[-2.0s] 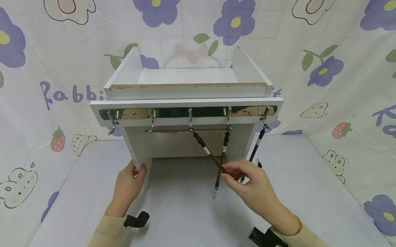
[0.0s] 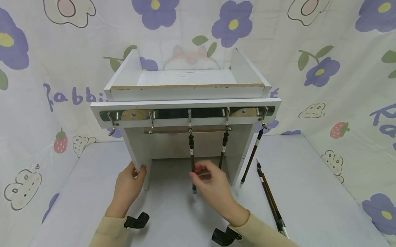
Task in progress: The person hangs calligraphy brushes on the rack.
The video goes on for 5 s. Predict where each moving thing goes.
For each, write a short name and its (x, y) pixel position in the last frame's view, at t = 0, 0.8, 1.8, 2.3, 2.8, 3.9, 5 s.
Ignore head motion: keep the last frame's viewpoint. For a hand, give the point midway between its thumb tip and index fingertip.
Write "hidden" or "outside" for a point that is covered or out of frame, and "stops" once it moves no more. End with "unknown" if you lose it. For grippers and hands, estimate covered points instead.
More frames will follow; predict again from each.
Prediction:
right hand: (196, 167) (202, 173) (246, 188) (258, 183) (265, 181) (267, 185) (266, 185)

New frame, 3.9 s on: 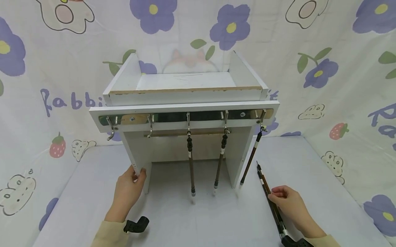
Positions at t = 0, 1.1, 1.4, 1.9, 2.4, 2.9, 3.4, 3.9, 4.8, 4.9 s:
reddish-brown calligraphy brush: (269, 191) (270, 195) (274, 190) (278, 181) (278, 176) (278, 170) (261, 173) (237, 177) (216, 175) (213, 175)
right hand: (267, 187) (266, 186) (269, 182) (272, 171) (273, 167) (274, 165) (258, 169) (239, 172) (219, 172) (217, 172)

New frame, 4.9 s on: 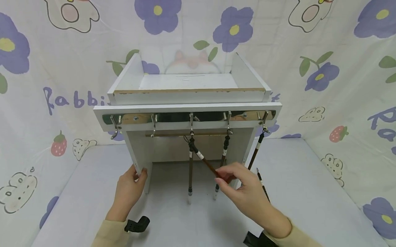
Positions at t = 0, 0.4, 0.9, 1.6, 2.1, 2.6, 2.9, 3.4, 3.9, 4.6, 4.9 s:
reddish-brown calligraphy brush: (217, 175) (204, 174) (193, 172) (195, 169) (192, 170) (178, 176) (172, 174) (167, 172) (161, 171) stops
right hand: (218, 172) (206, 172) (196, 170) (198, 168) (196, 169) (184, 177) (178, 176) (173, 173) (175, 176) (211, 185) (228, 187)

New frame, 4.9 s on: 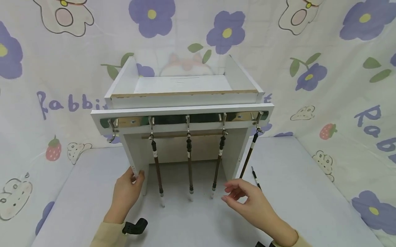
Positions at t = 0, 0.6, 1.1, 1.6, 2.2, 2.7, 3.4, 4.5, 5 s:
black calligraphy brush: (258, 185) (258, 185) (258, 185) (258, 185) (266, 205) (266, 202) (266, 201) (268, 197) (278, 186)
right hand: (224, 186) (252, 182) (263, 182) (262, 188) (262, 190) (263, 190) (262, 190) (264, 186) (273, 170)

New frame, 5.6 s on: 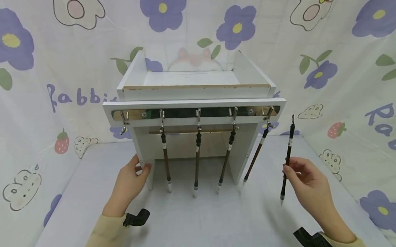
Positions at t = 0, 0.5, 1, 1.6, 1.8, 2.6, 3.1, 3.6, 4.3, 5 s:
black calligraphy brush: (287, 164) (282, 160) (266, 163) (247, 164) (241, 164) (222, 167) (209, 168) (195, 168) (174, 168) (168, 166)
right hand: (280, 162) (277, 160) (262, 160) (246, 161) (240, 162) (222, 165) (211, 165) (198, 165) (180, 166) (173, 163)

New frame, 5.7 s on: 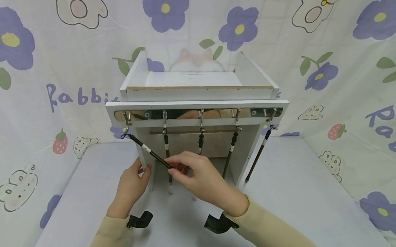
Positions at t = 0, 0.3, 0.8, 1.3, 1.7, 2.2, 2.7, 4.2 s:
black calligraphy brush: (169, 167) (168, 167) (167, 168) (169, 168) (174, 168) (175, 167) (176, 165) (160, 173)
right hand: (174, 163) (173, 164) (170, 165) (172, 163) (177, 163) (187, 167) (198, 173) (179, 185)

